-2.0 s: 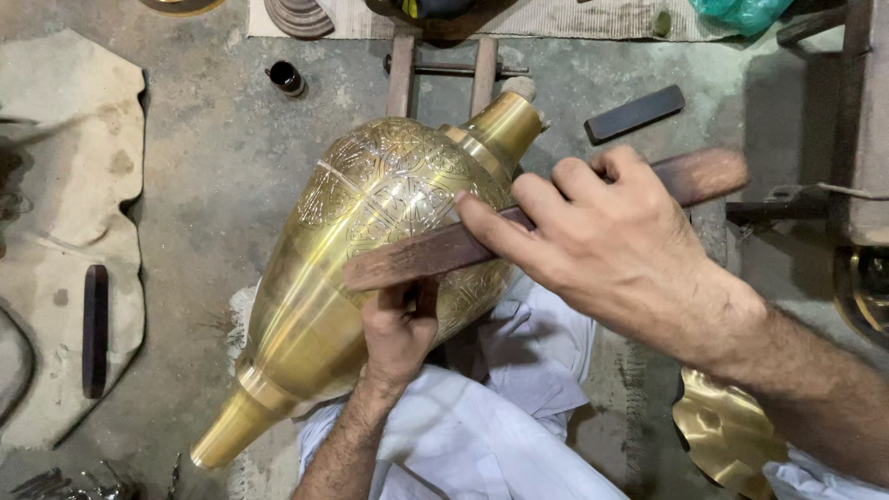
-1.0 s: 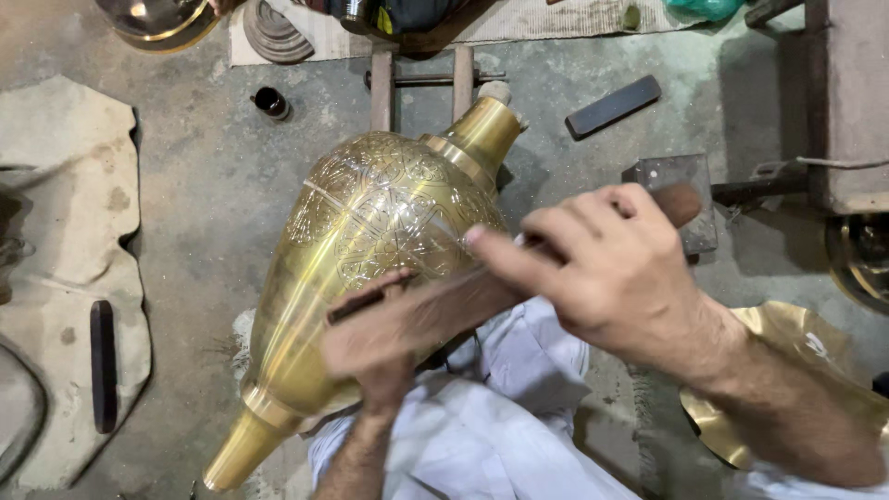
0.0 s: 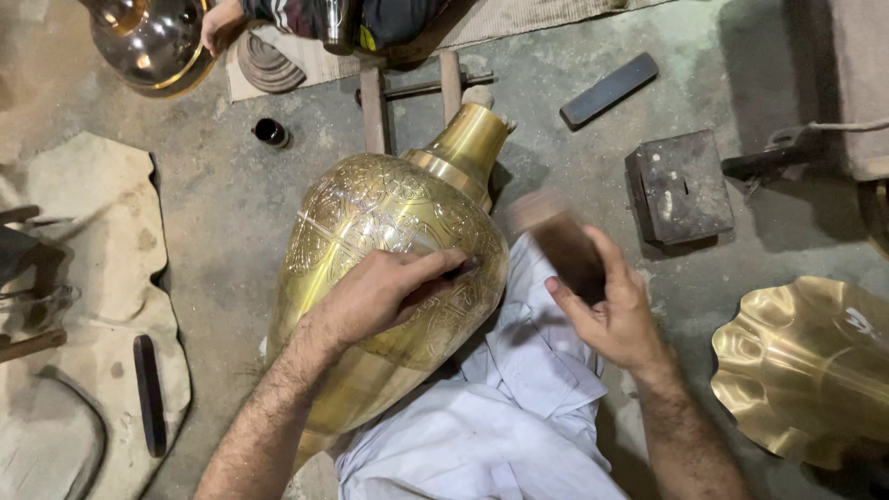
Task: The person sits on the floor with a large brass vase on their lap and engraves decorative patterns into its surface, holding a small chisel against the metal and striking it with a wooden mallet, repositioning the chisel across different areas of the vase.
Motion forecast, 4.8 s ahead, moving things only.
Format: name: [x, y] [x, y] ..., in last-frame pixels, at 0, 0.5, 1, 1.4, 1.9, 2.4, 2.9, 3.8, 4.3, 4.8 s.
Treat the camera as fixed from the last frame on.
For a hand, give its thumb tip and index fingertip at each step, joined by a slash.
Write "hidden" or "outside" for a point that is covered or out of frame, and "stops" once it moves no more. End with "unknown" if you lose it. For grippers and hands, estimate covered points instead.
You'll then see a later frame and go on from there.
wooden mallet stick: [572, 257] [592, 283] [564, 298] [516, 344] outside [559, 347] [572, 330] [585, 312] [561, 269] [564, 274]
small metal chisel: [456, 271] [415, 234] [331, 313] [351, 310] [357, 321] [350, 314] [319, 324] [323, 294] [311, 284] [350, 257]
left hand: [442, 292]/[464, 260] [424, 257]/[431, 222] [345, 329]/[331, 302] [366, 322]/[351, 297] [370, 331]/[357, 306] [364, 324]/[349, 299] [334, 334]/[318, 311] [338, 308]/[322, 279] [328, 297]/[314, 268] [365, 279]/[356, 248]
right hand: [558, 286]/[577, 225] [551, 307]/[576, 280] [534, 285]/[547, 275] [468, 381]/[497, 310] outside [491, 410]/[519, 327] outside [534, 313]/[551, 302] [514, 299]/[528, 288] [530, 314]/[544, 289]

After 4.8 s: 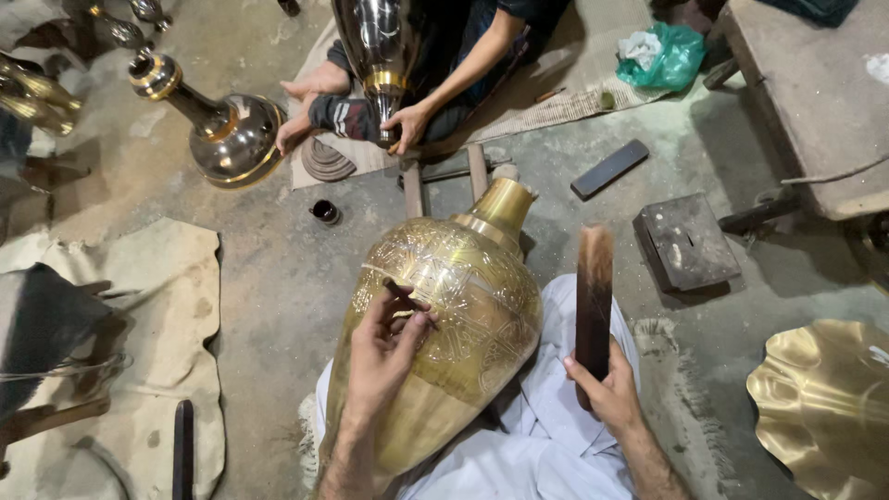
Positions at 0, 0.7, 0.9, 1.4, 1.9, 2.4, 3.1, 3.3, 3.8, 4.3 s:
wooden mallet stick: [593, 317] [585, 312] [568, 282] [504, 237] [444, 264] [456, 278] [474, 267] [472, 264] [445, 300] [430, 308]
small metal chisel: [407, 299] [430, 287] [420, 308] [428, 320] [429, 323] [442, 345] hidden hidden hidden [448, 338]
large engraved brass vase: [433, 333] [436, 325] [434, 324] [431, 331] [425, 337] stops
left hand: [420, 318]/[412, 291] [443, 301]/[433, 284] [440, 317]/[431, 306] [445, 321]/[430, 313] [448, 324]/[433, 316] [453, 330]/[437, 323] [457, 330]/[446, 317] [456, 327]/[440, 316] [456, 321]/[449, 313] [459, 321]/[447, 311]
right hand: [566, 355]/[576, 333] [572, 346]/[575, 324] [568, 324]/[580, 280] [542, 238]/[503, 204] [478, 262]/[413, 233] [459, 288]/[406, 264] [468, 273]/[411, 273] [471, 271]/[415, 266] [460, 283]/[410, 284] [463, 285]/[405, 278]

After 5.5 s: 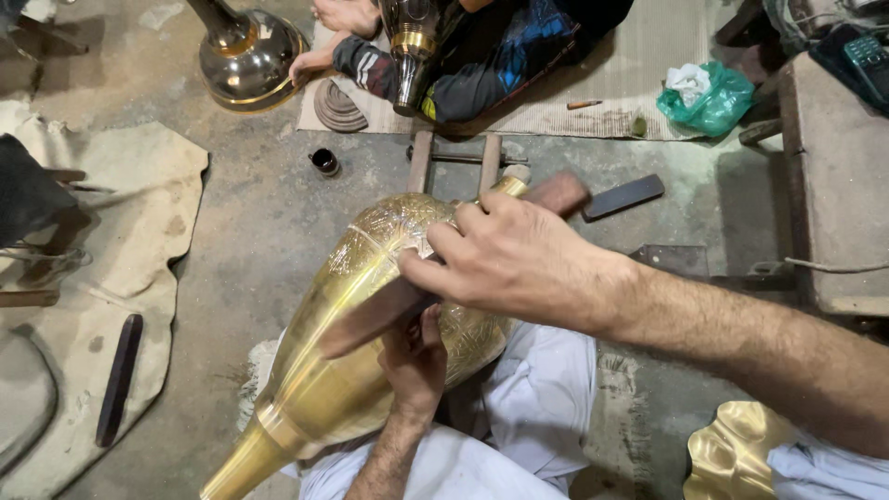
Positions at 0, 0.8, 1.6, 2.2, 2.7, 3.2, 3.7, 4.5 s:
wooden mallet stick: [447, 267] [404, 273] [402, 246] [445, 251] [422, 261] [409, 241] [441, 212] [480, 227]
small metal chisel: [415, 331] [413, 303] [414, 296] [427, 297] [422, 295] [414, 282] [428, 272] [430, 274]
left hand: [427, 314]/[416, 302] [427, 308]/[419, 294] [429, 304]/[418, 294] [435, 303]/[430, 292] [431, 302]/[418, 287] [430, 298]/[421, 284] [434, 294]/[433, 273] [432, 294]/[433, 269]
right hand: [455, 270]/[423, 240] [450, 268]/[398, 230] [459, 270]/[439, 222] [447, 251]/[434, 240] [452, 260]/[430, 246] [454, 251]/[434, 225] [478, 238]/[467, 207] [503, 235]/[488, 216]

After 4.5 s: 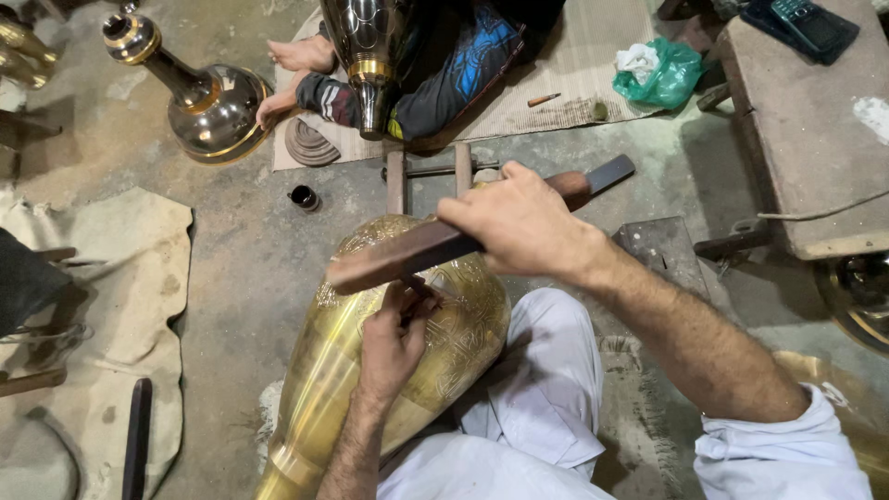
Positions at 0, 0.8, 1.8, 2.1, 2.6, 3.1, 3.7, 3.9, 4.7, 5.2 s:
wooden mallet stick: [456, 236] [469, 206] [460, 206] [491, 232] [493, 235] [469, 241] [461, 265] [533, 237] [532, 232] [508, 234]
small metal chisel: [418, 289] [423, 275] [429, 273] [434, 280] [428, 289] [421, 299] [426, 312] [419, 275] [434, 278] [437, 272]
left hand: [424, 309]/[420, 284] [420, 305]/[421, 266] [434, 298]/[425, 272] [432, 299]/[428, 269] [428, 309]/[422, 278] [434, 317]/[422, 292] [435, 319]/[427, 305] [433, 294]/[424, 270] [446, 296]/[433, 271] [441, 295]/[434, 268]
right hand: [480, 240]/[462, 224] [482, 238]/[479, 199] [491, 239]/[481, 204] [517, 239]/[491, 220] [523, 249]/[494, 220] [509, 253]/[478, 224] [508, 276]/[480, 245] [510, 277]/[520, 239] [543, 256]/[550, 226] [534, 249]/[509, 214]

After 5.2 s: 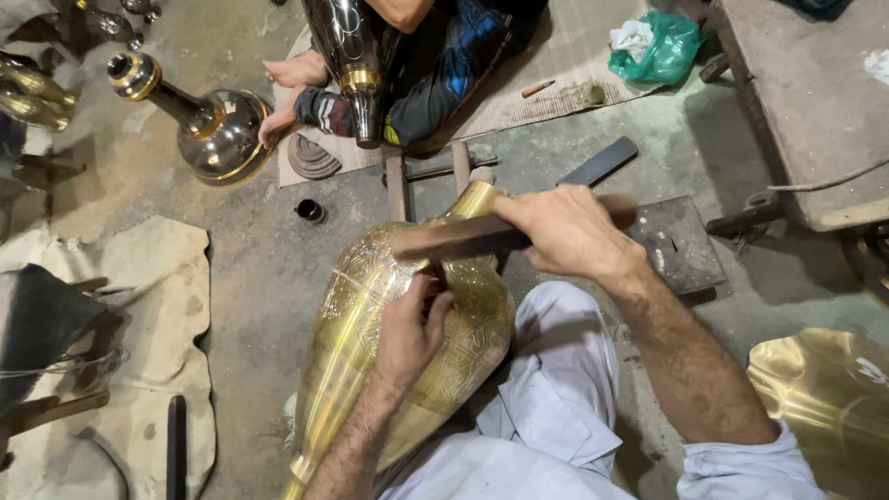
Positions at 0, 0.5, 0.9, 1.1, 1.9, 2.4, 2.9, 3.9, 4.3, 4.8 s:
wooden mallet stick: [503, 232] [514, 236] [547, 234] [553, 240] [586, 255] [586, 287] [567, 328] [591, 359] [575, 365] [589, 336]
small metal chisel: [438, 275] [460, 267] [467, 268] [474, 275] [487, 276] [496, 291] [505, 305] [505, 334] [503, 341] [488, 259]
left hand: [443, 297]/[434, 271] [460, 290]/[458, 267] [467, 296]/[468, 268] [469, 297]/[473, 271] [478, 301]/[484, 277] [478, 311]/[495, 287] [482, 324]/[511, 303] [474, 340]/[507, 335] [470, 342]/[507, 343] [474, 289]/[490, 265]
right hand: [530, 244]/[502, 212] [538, 257]/[525, 225] [540, 263]/[544, 222] [542, 271]/[548, 235] [551, 275]/[565, 264] [546, 294]/[561, 281] [542, 336]/[569, 308] [548, 344]/[562, 340] [536, 343]/[551, 336] [547, 357]/[560, 340]

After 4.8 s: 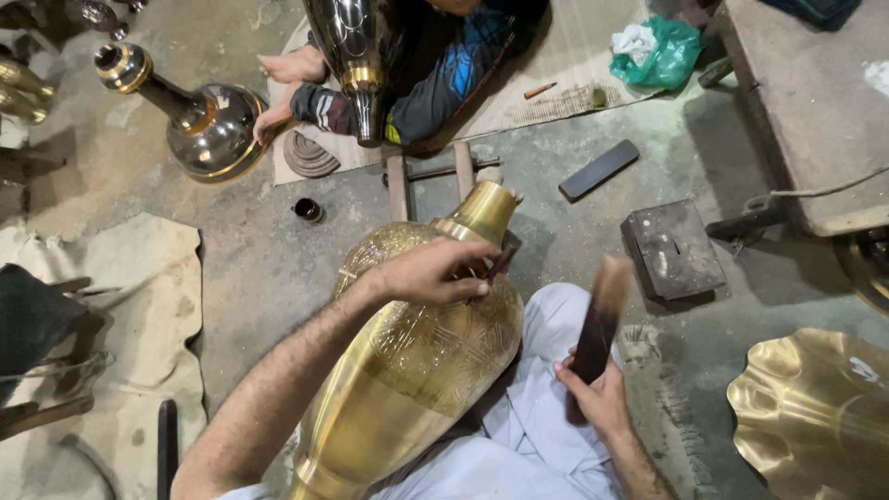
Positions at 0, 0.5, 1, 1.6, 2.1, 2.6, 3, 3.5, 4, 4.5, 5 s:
wooden mallet stick: [596, 337] [551, 351] [566, 341] [608, 317] [608, 251] [545, 193] [485, 245] [486, 234] [456, 253] [466, 234] [509, 226]
small metal chisel: [499, 261] [517, 298] [517, 312] [511, 287] [489, 270] [456, 268] [435, 292] [432, 307] [430, 305] [438, 284] [448, 270]
left hand: [485, 292]/[500, 268] [494, 315]/[528, 295] [493, 324]/[528, 308] [488, 304]/[515, 282] [482, 295]/[495, 261] [464, 292]/[456, 267] [451, 305]/[442, 291] [448, 312]/[435, 303] [449, 312]/[436, 304] [448, 306]/[441, 288] [454, 292]/[446, 269]
right hand: [554, 359]/[566, 342] [532, 379]/[550, 359] [540, 366]/[556, 358] [562, 329]/[570, 327] [577, 284]/[591, 263] [549, 245]/[560, 211] [545, 256]/[518, 227] [538, 253]/[526, 220] [516, 251]/[494, 225] [528, 248]/[512, 216] [552, 252]/[532, 210]

